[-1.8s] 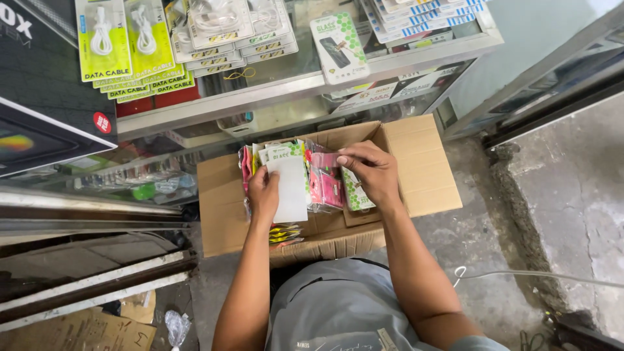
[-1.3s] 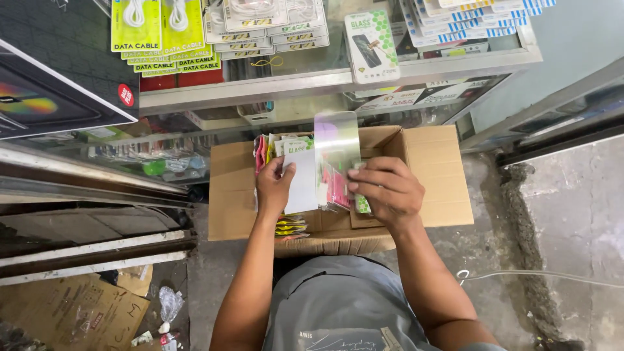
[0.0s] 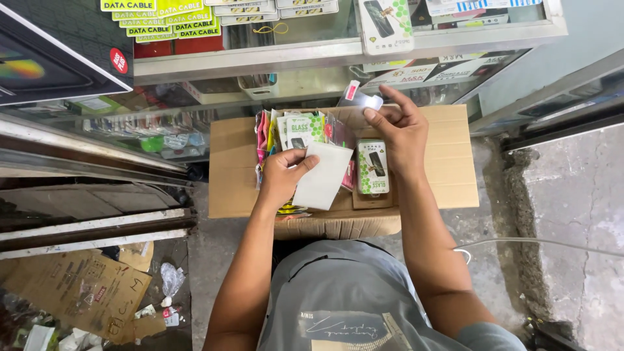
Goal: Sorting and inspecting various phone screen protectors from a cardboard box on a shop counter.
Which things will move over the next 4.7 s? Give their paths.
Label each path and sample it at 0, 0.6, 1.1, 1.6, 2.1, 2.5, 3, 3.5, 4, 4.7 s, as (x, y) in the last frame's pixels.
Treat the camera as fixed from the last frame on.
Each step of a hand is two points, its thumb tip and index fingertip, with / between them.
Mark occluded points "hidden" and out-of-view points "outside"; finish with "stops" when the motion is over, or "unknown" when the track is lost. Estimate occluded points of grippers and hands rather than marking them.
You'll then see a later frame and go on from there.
clear glass screen protector with red tab: (353, 115) (320, 144) hidden hidden hidden hidden hidden hidden hidden hidden
white protective sleeve: (323, 176) (317, 170) (327, 165) (322, 161) (315, 152) (320, 147) (357, 135) (362, 138) (358, 136) (348, 142)
green and white screen protector package: (304, 135) (304, 135) (304, 135) (304, 135) (304, 135) (304, 135) (293, 130) (304, 127) (284, 122) (310, 133)
left hand: (316, 159)/(316, 156) (306, 143)/(309, 139) (319, 150)/(325, 148) (313, 145)/(320, 144) (302, 139)/(306, 133) (315, 162)/(316, 160) (312, 154)/(296, 136) (314, 154)/(288, 118) (291, 148)/(277, 127) (310, 152)/(305, 137)
right hand: (371, 114)/(383, 90) (340, 138)/(338, 130) (339, 143)/(340, 123) (332, 148)/(334, 125) (327, 167)/(324, 167) (331, 163)/(329, 167) (364, 137)/(360, 138) (371, 138)/(366, 137) (366, 137)/(362, 136) (357, 141)/(355, 136)

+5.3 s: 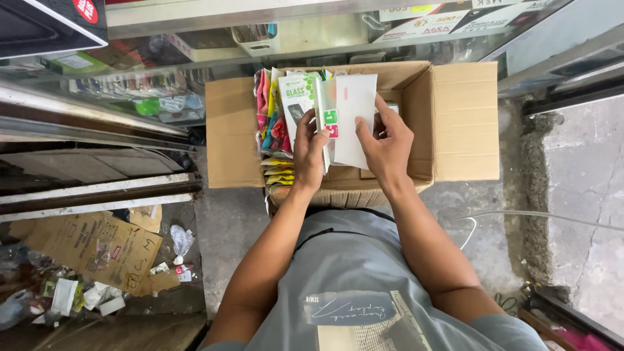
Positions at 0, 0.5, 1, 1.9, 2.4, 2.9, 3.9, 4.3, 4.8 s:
white protective sleeve: (356, 120) (344, 112) hidden hidden hidden hidden hidden hidden hidden
green and white screen protector package: (323, 122) (330, 117) (330, 134) (335, 137) (330, 141) (338, 139) outside outside outside
left hand: (324, 132)/(318, 108) (338, 129)/(319, 108) (313, 129)/(294, 105) (313, 135)/(315, 130) (325, 144)/(324, 134) (319, 138)/(319, 131) (281, 113)/(287, 105) (281, 119)/(285, 111) (299, 130)/(287, 124)
right hand: (358, 121)/(373, 93) (356, 120)/(369, 92) (355, 130)/(350, 116) (364, 126)/(367, 123) (357, 132)/(360, 128) (370, 129)/(370, 123) outside outside (404, 82)/(397, 80)

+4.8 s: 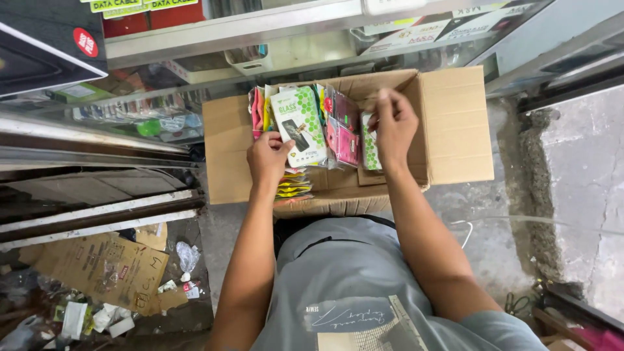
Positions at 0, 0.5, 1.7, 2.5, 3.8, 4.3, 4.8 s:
green and white screen protector package: (299, 127) (300, 125) (307, 142) (292, 144) (296, 124) stops
white protective sleeve: hidden hidden hidden (318, 135) (334, 134) (291, 143) (300, 141)
left hand: (292, 142)/(281, 138) (294, 140)/(285, 127) (317, 148)/(305, 129) (300, 149)/(295, 135) (302, 128)/(293, 117) (269, 119)/(276, 115) (287, 126)/(293, 121)
right hand: (388, 92)/(383, 90) (325, 144)/(323, 132) (326, 154)/(323, 128) (333, 138)/(334, 136) (348, 130)/(346, 141) (314, 185)/(311, 140) (314, 172)/(318, 132)

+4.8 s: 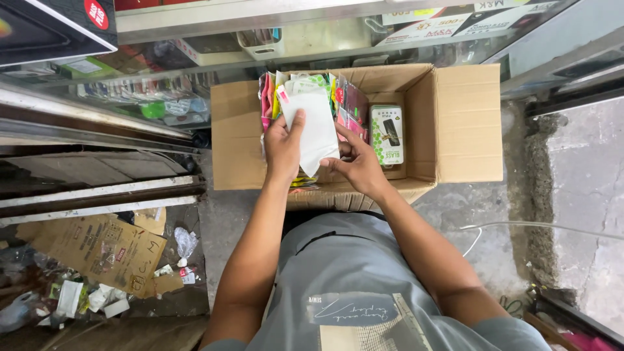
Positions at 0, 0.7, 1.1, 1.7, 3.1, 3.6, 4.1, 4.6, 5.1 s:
green and white screen protector package: (310, 88) (310, 88) (310, 88) (310, 88) (310, 88) (310, 88) (310, 88) (310, 88) (324, 109)
white protective sleeve: (312, 131) (331, 165) (337, 168) (338, 172) (333, 170) (328, 166) (329, 168) (328, 163) (360, 120)
clear glass screen protector with red tab: (291, 98) (347, 123) (361, 112) (375, 97) (373, 93) (362, 107) (342, 122) hidden hidden
left hand: (300, 114)/(306, 109) (335, 148)/(338, 147) (337, 156)/(341, 154) (337, 161)/(341, 159) (335, 156)/(334, 156) (329, 151)/(331, 150) (330, 148)/(331, 148) (327, 140)/(330, 140) (304, 107)/(298, 103)
right hand: (324, 163)/(331, 122) (362, 123)/(360, 123) (387, 96)/(386, 94) (411, 79)/(407, 77) (406, 85)/(402, 80) (395, 89)/(394, 86) (359, 122)/(356, 112) (349, 140)/(346, 139) (368, 135)/(366, 140)

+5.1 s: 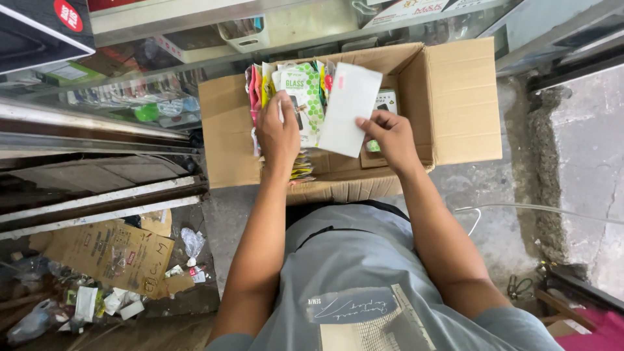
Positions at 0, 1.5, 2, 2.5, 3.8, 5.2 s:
green and white screen protector package: (299, 102) (304, 108) (306, 109) (311, 113) (334, 136) (316, 120)
white protective sleeve: (349, 109) (333, 108) (330, 112) (324, 112) hidden hidden
left hand: (290, 100)/(285, 97) (305, 126)/(293, 98) (314, 133)/(300, 105) (323, 133)/(297, 108) (314, 133)/(311, 127) (282, 124)/(285, 114)
right hand: (358, 124)/(357, 130) (344, 116)/(346, 112) (339, 120)/(343, 116) (332, 125)/(347, 97) (353, 127)/(352, 119) (364, 110)/(360, 107)

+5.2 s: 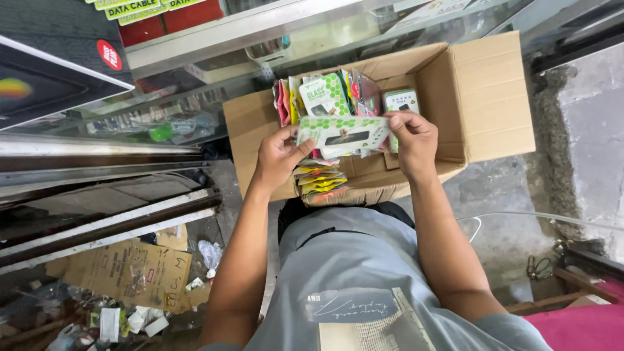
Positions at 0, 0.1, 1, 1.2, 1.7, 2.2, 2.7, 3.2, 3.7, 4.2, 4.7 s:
green and white screen protector package: (344, 136) (353, 126) outside outside outside outside hidden hidden hidden hidden hidden
green and white screen protector package: (324, 100) (324, 100) (324, 100) (324, 100) (324, 100) (324, 100) (349, 109) (347, 131) (351, 131) (356, 131) (349, 128)
left hand: (311, 142)/(313, 132) (314, 143)/(318, 137) (314, 137)/(318, 130) (309, 138)/(313, 130) (313, 135)/(311, 129) (319, 132)/(305, 124) (321, 133)/(312, 124) (346, 138)/(306, 108) (344, 137)/(325, 115) (345, 141)/(322, 117) (330, 138)/(315, 119)
right hand: (389, 122)/(384, 120) (406, 113)/(399, 112) outside outside outside (435, 55)/(427, 48) (363, 131)/(357, 120) (353, 157)/(347, 142) (355, 153)/(347, 132) (360, 148)/(355, 124) (363, 133)/(362, 135)

